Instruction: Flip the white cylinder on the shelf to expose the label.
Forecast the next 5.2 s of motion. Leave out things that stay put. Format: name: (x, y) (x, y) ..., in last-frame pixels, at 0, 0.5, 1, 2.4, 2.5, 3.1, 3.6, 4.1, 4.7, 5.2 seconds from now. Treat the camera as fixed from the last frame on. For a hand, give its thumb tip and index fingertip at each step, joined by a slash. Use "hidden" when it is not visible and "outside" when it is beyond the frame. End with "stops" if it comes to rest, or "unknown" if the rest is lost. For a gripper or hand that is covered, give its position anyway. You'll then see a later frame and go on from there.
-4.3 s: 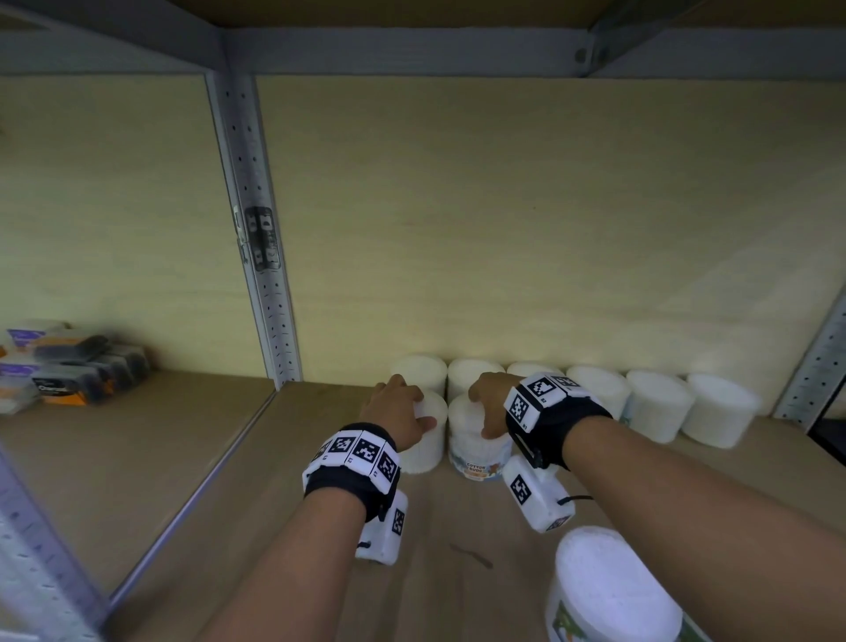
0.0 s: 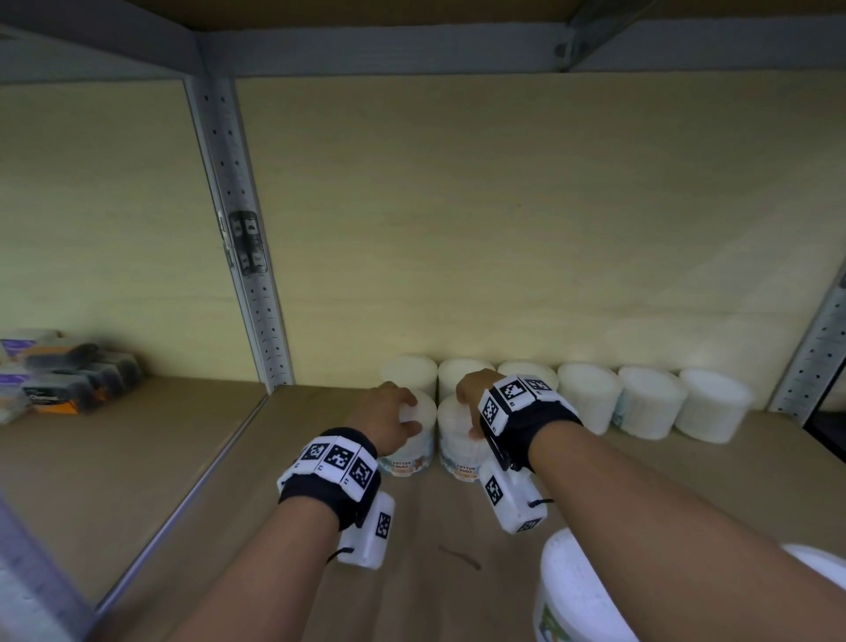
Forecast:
white cylindrical tub: (411, 439) (403, 449) (368, 549) outside outside hidden hidden hidden hidden hidden
white cylindrical tub: hidden hidden (447, 522) (488, 623) (488, 623) hidden hidden hidden hidden hidden
left hand: (419, 422)/(413, 399) (414, 433)/(412, 405) (387, 503)/(390, 463) (470, 530)/(461, 496) (507, 493)/(497, 459) (681, 385)/(660, 364) (672, 388)/(646, 371) stops

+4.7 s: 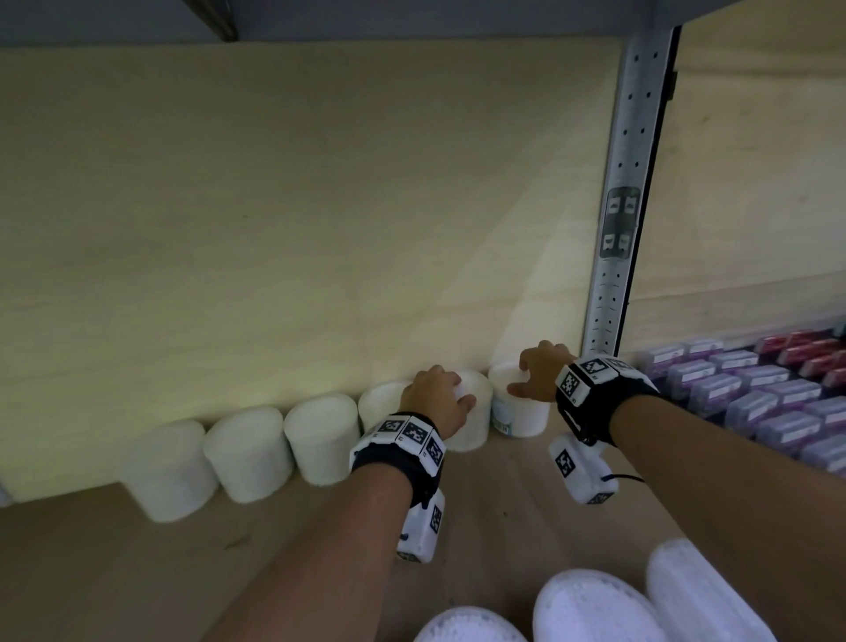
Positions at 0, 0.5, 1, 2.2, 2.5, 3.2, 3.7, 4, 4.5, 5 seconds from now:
left hand: (472, 393)/(455, 377) (472, 393)/(456, 376) (471, 393)/(456, 377) (471, 393)/(457, 377) (472, 393)/(458, 377) (441, 399)/(473, 383) (469, 390)/(463, 377) (455, 397)/(472, 378) (468, 389)/(467, 377) (481, 383)/(456, 376)
right hand: (507, 384)/(527, 363) (536, 378)/(514, 367) (508, 386)/(526, 364) (538, 378)/(513, 369) (538, 378)/(513, 365) (529, 383)/(514, 362) stops

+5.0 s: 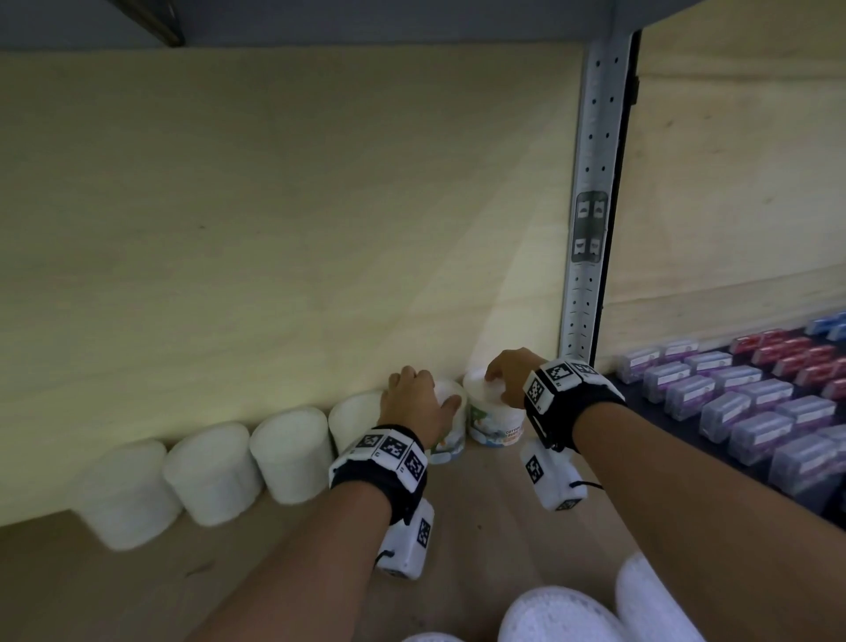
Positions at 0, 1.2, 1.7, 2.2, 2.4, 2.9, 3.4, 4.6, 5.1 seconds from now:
white cylindrical tub: (494, 412) (497, 417) (538, 479) (559, 503) (577, 521) (587, 528) (578, 523) hidden hidden
white cylindrical tub: (447, 424) (445, 427) (471, 500) (494, 539) (500, 542) (504, 552) (488, 565) stops
white cylindrical tub: (353, 418) (353, 418) (353, 418) (353, 418) (353, 418) (353, 418) (353, 418) (367, 442) (366, 444)
left hand: (454, 393)/(430, 385) (452, 412)/(438, 390) (490, 489)/(467, 457) (504, 557)/(488, 511) (506, 560)/(498, 516) (519, 571)/(505, 522) (435, 499)/(433, 467) (302, 439)/(291, 417) (300, 440)/(292, 416)
right hand: (504, 390)/(491, 367) (508, 397)/(504, 384) (535, 455)/(542, 428) (558, 502)/(558, 458) (583, 529)/(577, 479) (598, 529)/(588, 487) (543, 478)/(530, 450) (364, 427)/(370, 398) (349, 429)/(375, 399)

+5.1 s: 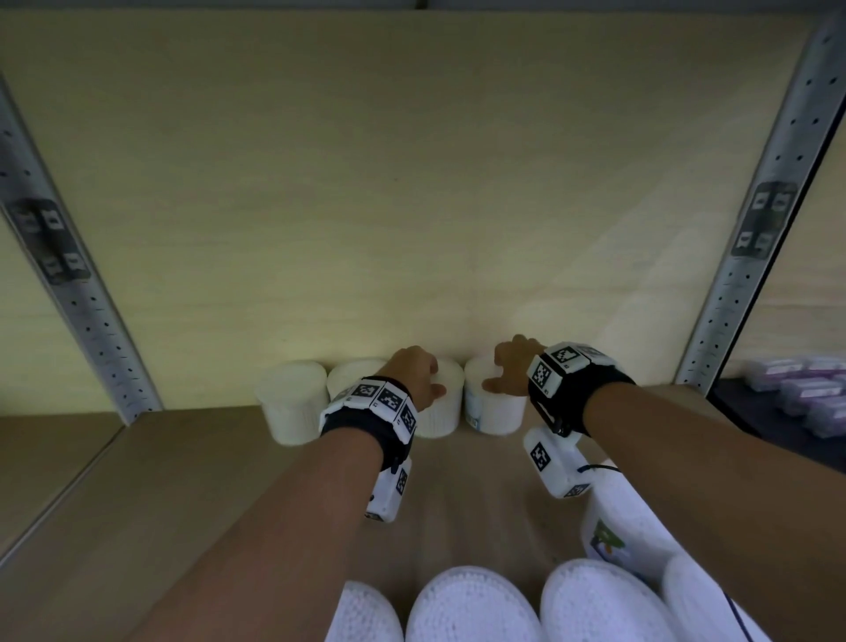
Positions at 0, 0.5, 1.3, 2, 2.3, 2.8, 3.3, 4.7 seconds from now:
white cylindrical tub: (493, 398) (495, 397) (496, 397) (496, 398) (496, 399) (495, 399) (495, 399) (507, 448)
white cylindrical tub: (440, 400) (441, 400) (441, 400) (441, 402) (439, 404) (444, 402) (447, 400) (445, 449)
left hand: (443, 383)/(431, 362) (444, 383)/(430, 361) (443, 386)/(433, 363) (431, 388)/(441, 370) (425, 379)/(445, 369) (432, 389)/(447, 368) (455, 378)/(430, 365) (455, 430)/(444, 407)
right hand: (483, 382)/(502, 360) (505, 370)/(492, 353) (516, 369)/(489, 359) (489, 382)/(502, 360) (487, 380)/(506, 370) (491, 386)/(503, 366) (488, 387)/(504, 368) (506, 417)/(522, 402)

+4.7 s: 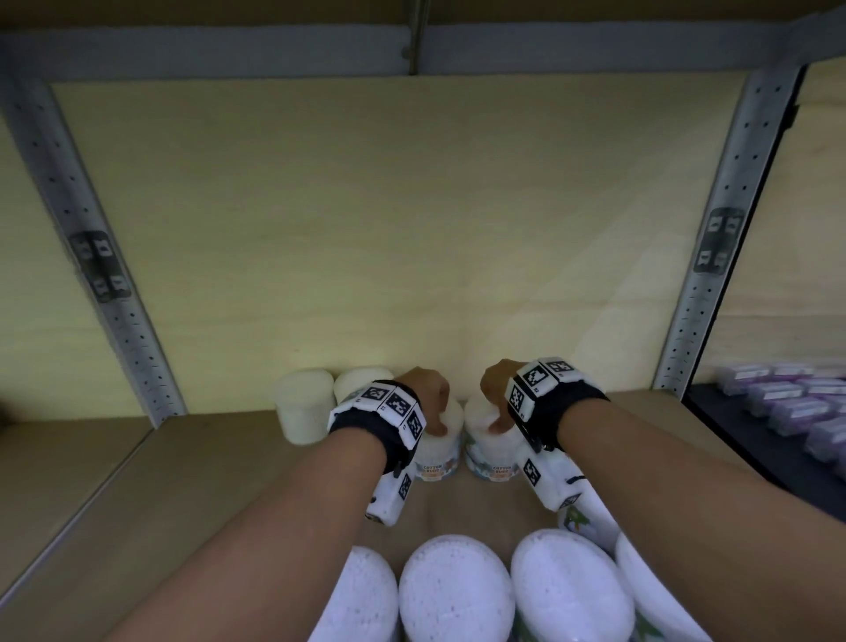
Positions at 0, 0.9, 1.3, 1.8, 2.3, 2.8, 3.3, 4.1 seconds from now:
white cylindrical tub: (492, 443) (511, 496) (507, 485) (508, 490) (520, 511) (520, 511) (520, 511) hidden
white cylindrical tub: (438, 445) (456, 484) (460, 500) (459, 501) (440, 505) stops
white cylindrical tub: (360, 384) (360, 384) (360, 384) (360, 384) (360, 384) (360, 384) (363, 406) (368, 406)
left hand: (446, 428)/(437, 408) (449, 509)/(434, 471) (455, 524)/(444, 494) (455, 521)/(447, 483) (433, 481)/(430, 461) (338, 405)/(337, 390) (314, 387)/(311, 368) (316, 392)/(314, 374)
right hand: (493, 417)/(506, 403) (520, 510)/(534, 472) (510, 494)/(528, 464) (497, 490)/(514, 456) (478, 463)/(517, 453) (417, 394)/(427, 394) (355, 382)/(371, 372) (366, 402)/(388, 385)

